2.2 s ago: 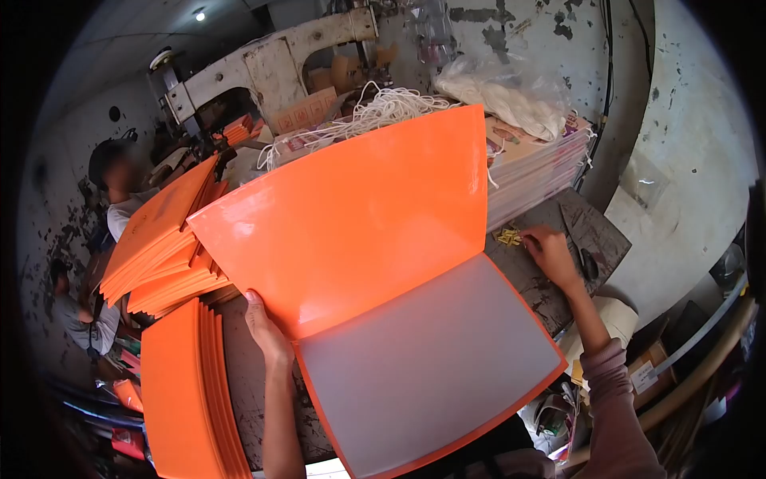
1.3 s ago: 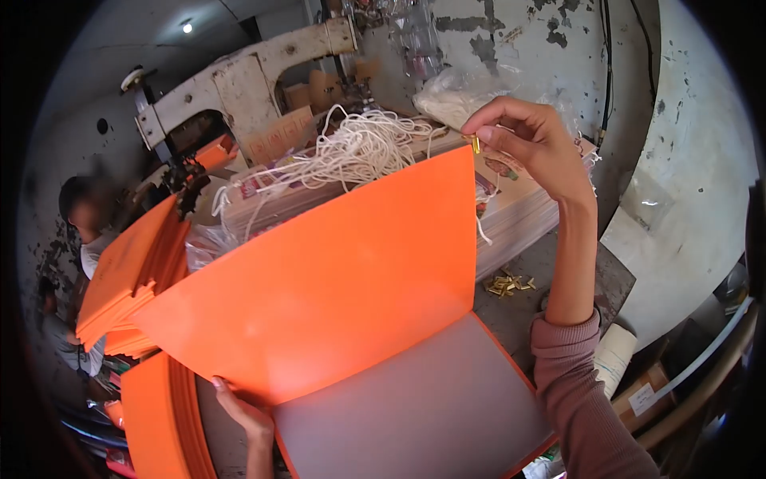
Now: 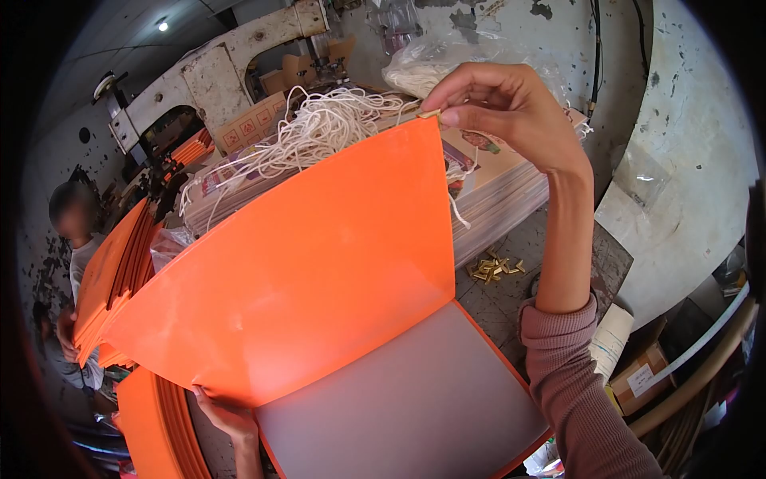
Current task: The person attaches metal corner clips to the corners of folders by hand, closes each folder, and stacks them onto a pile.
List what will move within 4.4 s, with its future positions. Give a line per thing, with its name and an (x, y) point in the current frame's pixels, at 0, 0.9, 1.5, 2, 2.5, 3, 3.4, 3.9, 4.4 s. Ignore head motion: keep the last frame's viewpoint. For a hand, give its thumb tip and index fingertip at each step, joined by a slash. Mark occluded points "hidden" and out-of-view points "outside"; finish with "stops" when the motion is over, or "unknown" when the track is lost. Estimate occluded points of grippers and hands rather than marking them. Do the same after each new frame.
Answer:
right hand: (445, 122)/(429, 108) (441, 118)/(426, 111) (453, 127)/(427, 111) (450, 53)/(379, 96) (441, 123)/(422, 112) (441, 127)/(421, 116) (437, 131)/(419, 121) (442, 134)/(424, 124) (446, 135)/(416, 114)

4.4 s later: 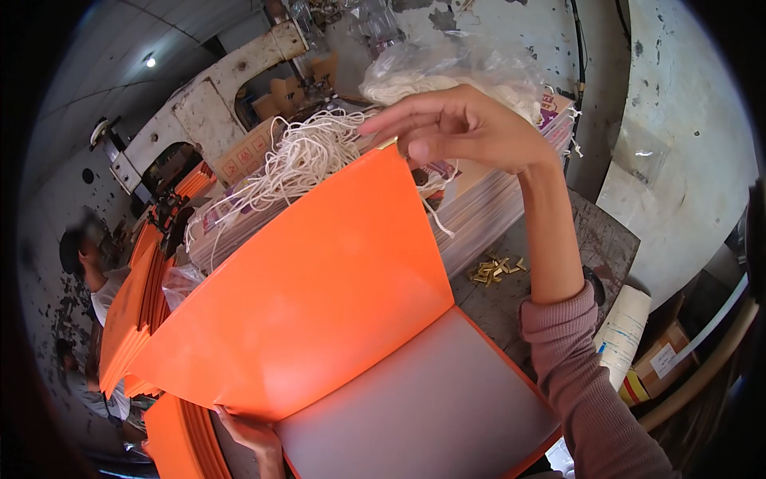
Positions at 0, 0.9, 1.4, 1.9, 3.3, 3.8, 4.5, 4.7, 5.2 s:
orange folder with clear sleeves: (363, 363) (365, 364) (356, 366) (344, 387) (334, 392) (319, 417) (276, 456) (268, 458) (286, 433)
gold metal corner clip: hidden hidden hidden hidden (493, 276) (283, 422) (216, 409) (122, 369) (129, 359)
left hand: (211, 407)/(218, 382) (213, 408)/(222, 383) (219, 403)/(227, 377) (218, 398)/(231, 375) (217, 397)/(236, 383) (210, 399)/(191, 394) (228, 410)/(212, 394) (128, 383)/(118, 371) (128, 369)/(125, 361)
right hand: (409, 152)/(378, 136) (404, 149)/(388, 142) (441, 107)/(414, 103) (509, 266)/(497, 263) (501, 266)/(490, 253) (298, 426)/(277, 420) (213, 419)/(206, 396) (179, 369)/(188, 336) (217, 323)/(198, 281)

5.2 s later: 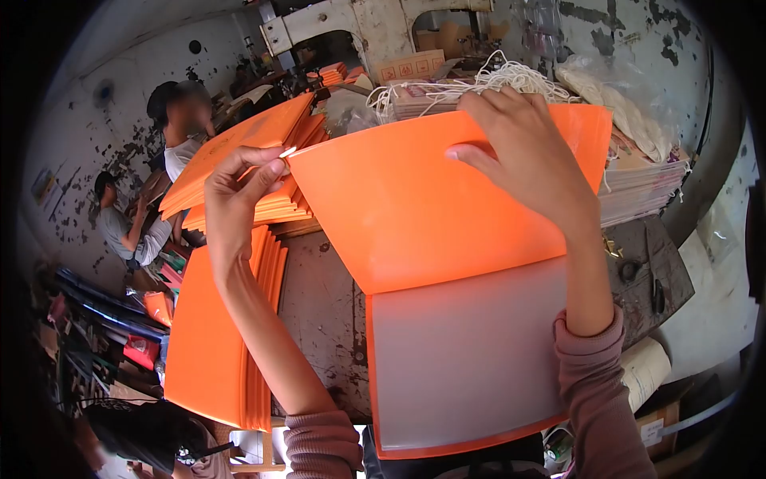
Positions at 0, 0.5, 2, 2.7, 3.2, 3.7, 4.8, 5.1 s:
left hand: (279, 161)/(278, 153) (283, 165)/(284, 152) (285, 157)/(287, 151) (278, 171)/(284, 163) (270, 178)/(275, 171) (275, 171)/(282, 159) (262, 166)/(292, 137) (192, 155)/(216, 119)
right hand: (459, 150)/(467, 110) (462, 151)/(476, 120) (458, 149)/(472, 123) (462, 148)/(461, 103) (463, 150)/(472, 125) (463, 149)/(462, 101) (638, 170)/(635, 163) (601, 259)/(602, 254)

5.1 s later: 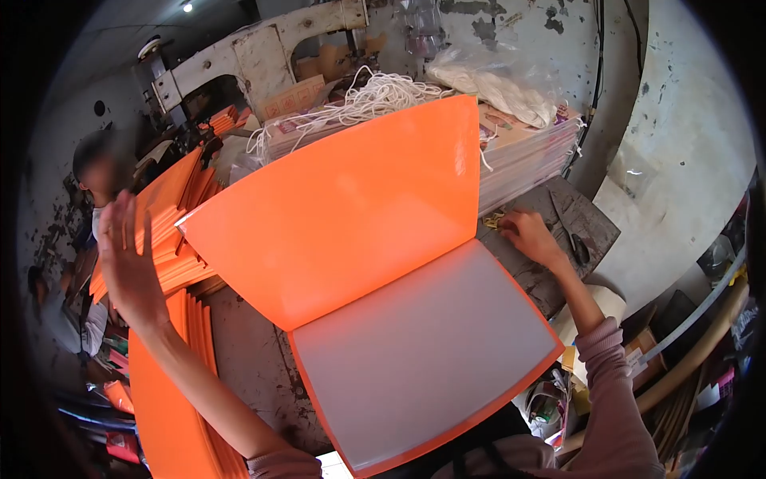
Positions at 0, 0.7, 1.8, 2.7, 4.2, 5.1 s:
gold metal corner clip: hidden (567, 318) (564, 347) stops
left hand: (102, 238)/(116, 198) (71, 270)/(74, 243) (456, 330)/(470, 306) (462, 326)/(472, 300) (557, 352)/(547, 328) (557, 354)/(547, 335)
right hand: (506, 234)/(505, 229) (568, 324)/(568, 316) (568, 350)/(567, 342) (565, 353)/(565, 347) stops

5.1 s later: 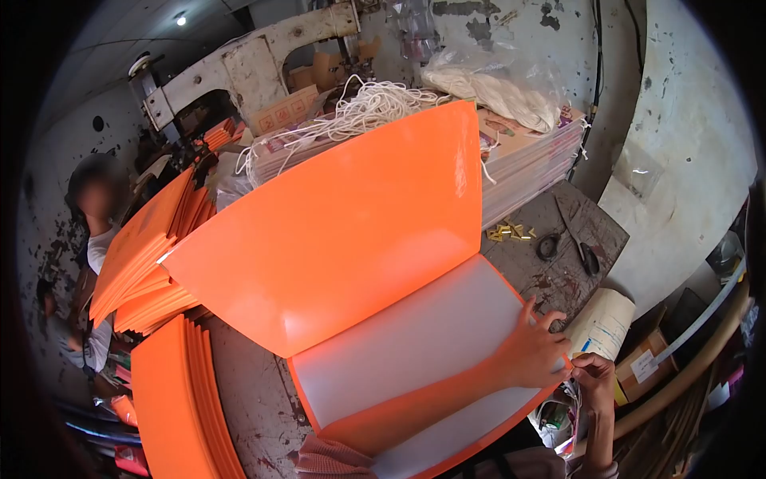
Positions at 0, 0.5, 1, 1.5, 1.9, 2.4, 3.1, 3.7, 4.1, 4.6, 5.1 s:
gold metal corner clip: hidden hidden hidden hidden hidden hidden hidden hidden hidden (525, 237) (488, 405)
left hand: (567, 373)/(556, 353) (567, 372)/(556, 352) (564, 373)/(558, 354) (566, 372)/(559, 354) (565, 371)/(560, 352) (565, 371)/(557, 355) (567, 377)/(558, 357) (563, 371)/(560, 355) (562, 372)/(560, 355) (560, 363)/(565, 349) (473, 456)/(468, 426)
right hand: (572, 370)/(574, 364) (572, 368)/(572, 365) (571, 369)/(575, 364) (573, 368)/(577, 361) (569, 374)/(570, 367) (568, 374)/(569, 367) (566, 376)/(565, 372) (564, 377)/(566, 370) (568, 373)/(568, 370) (531, 244)/(532, 239) (499, 407)/(498, 398)

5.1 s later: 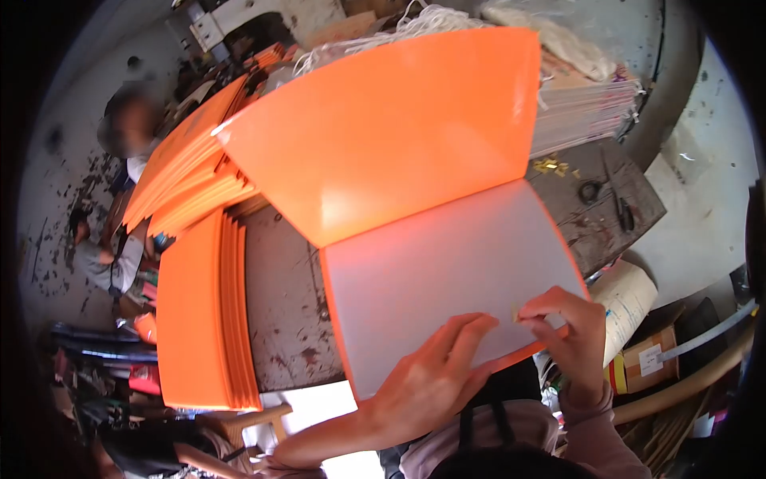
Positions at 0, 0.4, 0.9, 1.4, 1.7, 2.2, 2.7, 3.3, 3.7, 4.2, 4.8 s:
orange folder with clear sleeves: (424, 212) (424, 212) (424, 212) (424, 212) (424, 212) (424, 212) (424, 212) (424, 212) (424, 212) (424, 212) (455, 294)
gold metal corner clip: (218, 131) (218, 131) (218, 131) (218, 131) (218, 131) (218, 131) (218, 131) (218, 131) (218, 131) (218, 131) (347, 407)
gold metal corner clip: (516, 316) (407, 400) (359, 411) (362, 408) (364, 409) (365, 409) (365, 409) (365, 412) (365, 411) (362, 406) (352, 409)
left hand: (491, 371)/(493, 333) (414, 410)/(401, 397) (355, 413)/(353, 412) (359, 409)/(355, 410) (361, 411)/(357, 412) (363, 409)/(360, 415) (367, 411)/(358, 408) (367, 410)/(360, 408) (371, 409)/(360, 406) (362, 409)/(356, 401) (365, 403)/(353, 400)
right hand: (526, 322)/(527, 309) (421, 416)/(414, 400) (409, 368)/(402, 323) (408, 369)/(401, 323) unknown

